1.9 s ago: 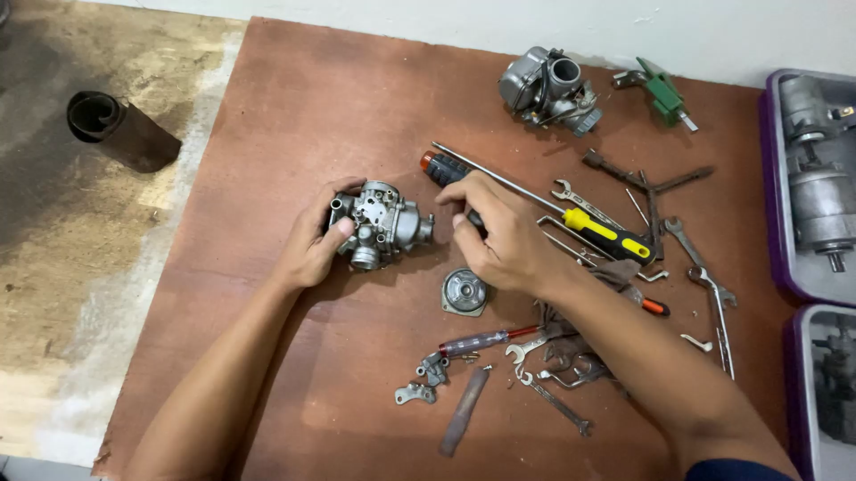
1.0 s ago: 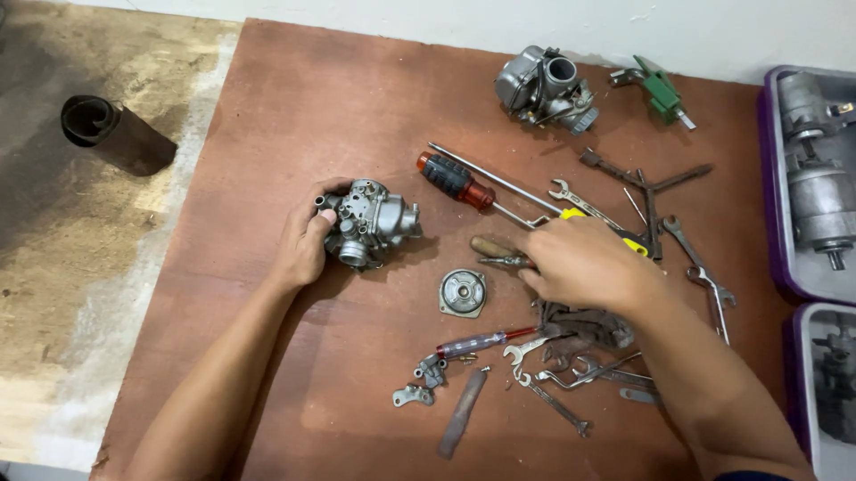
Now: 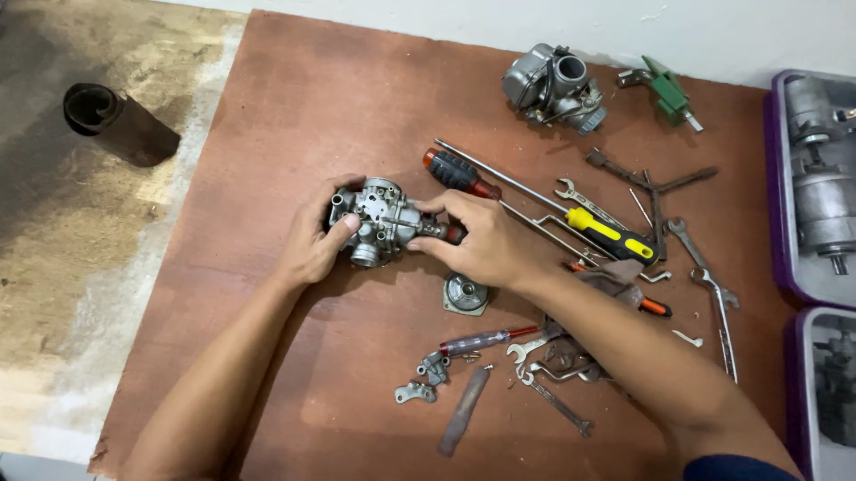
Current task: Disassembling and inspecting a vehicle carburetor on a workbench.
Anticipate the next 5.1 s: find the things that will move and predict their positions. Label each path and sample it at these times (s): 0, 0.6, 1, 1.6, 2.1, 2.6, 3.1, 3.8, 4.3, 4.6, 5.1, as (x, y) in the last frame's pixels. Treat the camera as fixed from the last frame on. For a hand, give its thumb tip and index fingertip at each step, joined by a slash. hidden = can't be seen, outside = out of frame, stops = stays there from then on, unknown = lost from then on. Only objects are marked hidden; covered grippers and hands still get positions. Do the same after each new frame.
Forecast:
grey metal carburetor: (379, 220) (380, 227) (382, 226) (382, 226) (379, 223) (365, 231) (365, 216) (371, 212) (373, 218) (374, 213) (379, 222)
short dark-handled screwdriver: (448, 231) (459, 252) (480, 214) (460, 231) (461, 234) (444, 220) (456, 186) (456, 201) (451, 207) (451, 208) (445, 229)
left hand: (357, 220)/(361, 177) (365, 232)/(364, 180) (362, 225)/(366, 179) (364, 226)/(367, 181) (353, 210)/(363, 182) (322, 215)/(376, 201) (315, 188)/(361, 222) (315, 174)/(342, 227) (326, 177)/(340, 229) (326, 198)/(358, 223) (364, 225)/(354, 215)
right hand: (416, 247)/(418, 211) (428, 271)/(422, 224) (461, 229)/(442, 215) (431, 261)/(428, 235) (416, 245)/(412, 199) (407, 227)/(397, 204) (428, 186)/(422, 179) (430, 199)/(428, 196) (414, 232)/(424, 209) (414, 226)/(428, 214) (417, 246)/(423, 246)

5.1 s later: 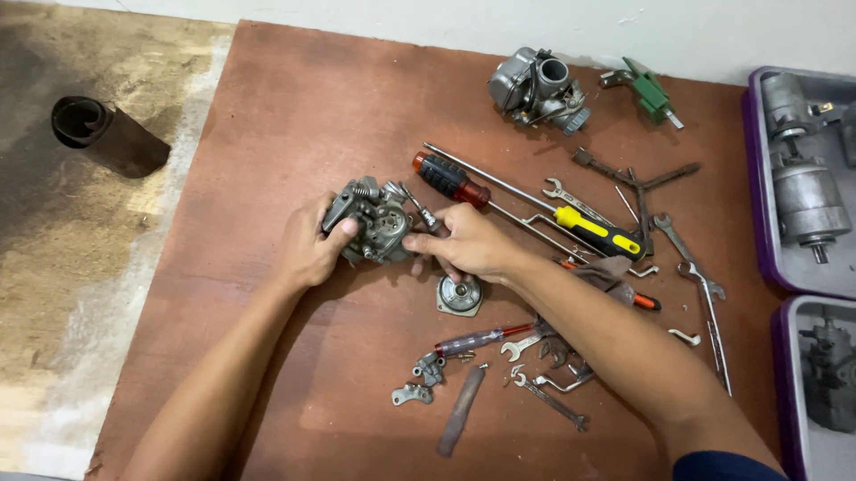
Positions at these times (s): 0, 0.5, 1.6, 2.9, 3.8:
short dark-handled screwdriver: (435, 224) (452, 228) (441, 242) stops
clear and red tester screwdriver: (479, 338) (479, 338) (452, 339) (453, 338) (463, 255)
right hand: (408, 244)/(414, 243) (452, 243)/(466, 235) (461, 350)/(458, 330) (458, 348)/(467, 328) (471, 265)/(473, 244)

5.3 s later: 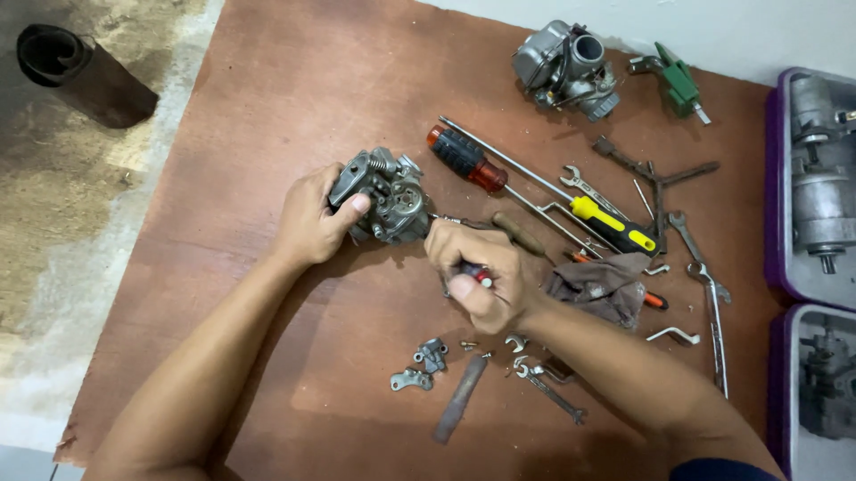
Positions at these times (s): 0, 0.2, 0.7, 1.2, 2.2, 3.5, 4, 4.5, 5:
grey metal carburetor: (381, 196) (381, 198) (385, 193) (385, 192) (387, 189) (390, 189) (390, 186) (389, 184) (392, 179)
clear and red tester screwdriver: (472, 273) (467, 266) (468, 252) (468, 240) (465, 244) hidden hidden hidden (439, 223)
right hand: (450, 280)/(452, 287) (481, 261)/(464, 285) (491, 235)/(483, 256) (470, 215)/(486, 209) (474, 257)/(497, 250) (487, 235)/(487, 283) (476, 220)/(498, 261) (473, 225)/(496, 263) (510, 202)/(501, 252)

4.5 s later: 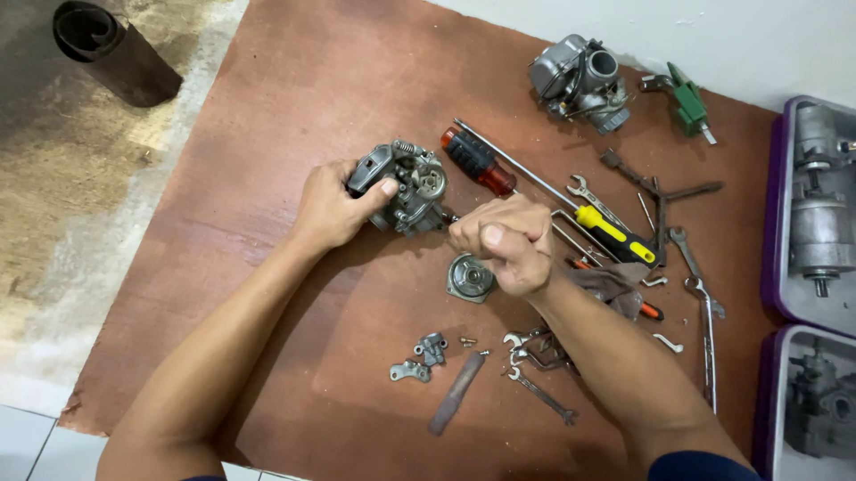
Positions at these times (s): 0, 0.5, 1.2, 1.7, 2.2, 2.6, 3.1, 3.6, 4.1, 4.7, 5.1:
clear and red tester screwdriver: hidden (453, 226) hidden hidden hidden (448, 219) (490, 245) (484, 241) (476, 241) (486, 233) (493, 228)
right hand: (488, 230)/(506, 269) (523, 210)/(510, 259) (523, 215)/(508, 264) (499, 211)/(511, 254) (487, 221)/(507, 259) (493, 205)/(511, 244) (491, 243)/(533, 257) (495, 255)/(491, 251) (497, 262)/(494, 242) (493, 241)/(487, 224) (501, 192)/(487, 231)

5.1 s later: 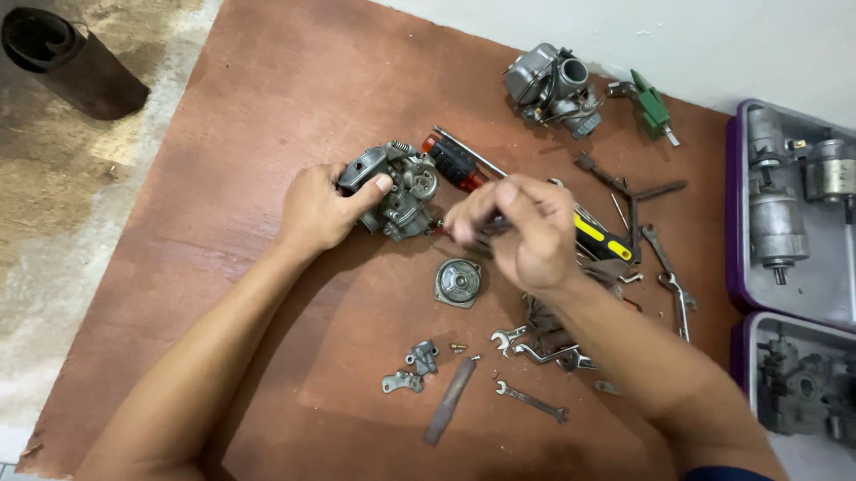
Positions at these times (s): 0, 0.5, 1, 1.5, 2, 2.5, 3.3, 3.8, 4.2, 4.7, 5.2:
grey metal carburetor: (392, 190) (391, 185) (393, 185) (390, 185) (379, 198) (373, 217) (381, 220) (384, 220) (383, 222) (381, 222) (374, 219)
short dark-handled screwdriver: (451, 223) (451, 223) (451, 223) (451, 223) (451, 223) (451, 223) (451, 223) (480, 228) (485, 229) (459, 217) (460, 211)
clear and red tester screwdriver: (484, 227) (448, 228) (448, 226) (447, 223) (484, 224) (553, 205) (565, 195) (554, 239) stops
left hand: (386, 184)/(355, 203) (385, 181)/(357, 200) (383, 181)/(356, 199) (382, 181)/(356, 200) (367, 203)/(344, 202) (356, 240)/(359, 201) (353, 242)/(368, 194) (358, 229)/(378, 178) (354, 229)/(377, 175) (351, 230)/(377, 176) (354, 247)/(375, 168)
right hand: (492, 191)/(479, 230) (513, 209)/(510, 245) (509, 208)/(505, 248) (504, 205)/(516, 233) (468, 229)/(471, 223) (467, 232)/(482, 222) (494, 254)/(505, 227) (475, 247)/(492, 229) (484, 253)/(482, 229) (428, 250)/(439, 238) (425, 239)/(440, 227)

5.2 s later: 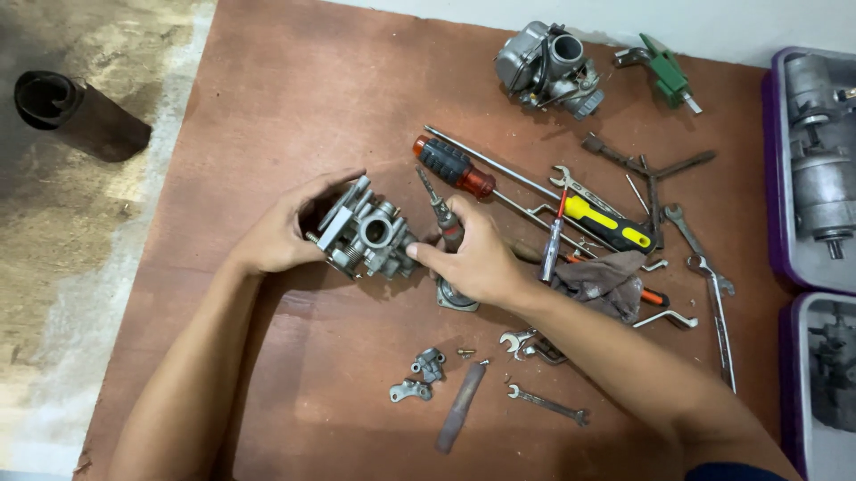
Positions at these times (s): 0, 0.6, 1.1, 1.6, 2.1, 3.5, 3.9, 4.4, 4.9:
short dark-handled screwdriver: (447, 219) (443, 191) (439, 211) (463, 260) (456, 267) (448, 273) (440, 269) (427, 273) (441, 270)
left hand: (343, 264)/(362, 177) (345, 261)/(355, 154) (325, 269)/(353, 166) (333, 279)/(362, 173) (341, 242)/(359, 182) (342, 225)/(360, 190) stops
right hand: (420, 247)/(436, 233) (414, 212)/(431, 200) (414, 237)/(438, 221) (454, 277)/(457, 267) (444, 281)/(450, 286) (440, 276)/(447, 258) (434, 268)/(430, 268) (435, 275)/(437, 243) (438, 265)/(437, 246)

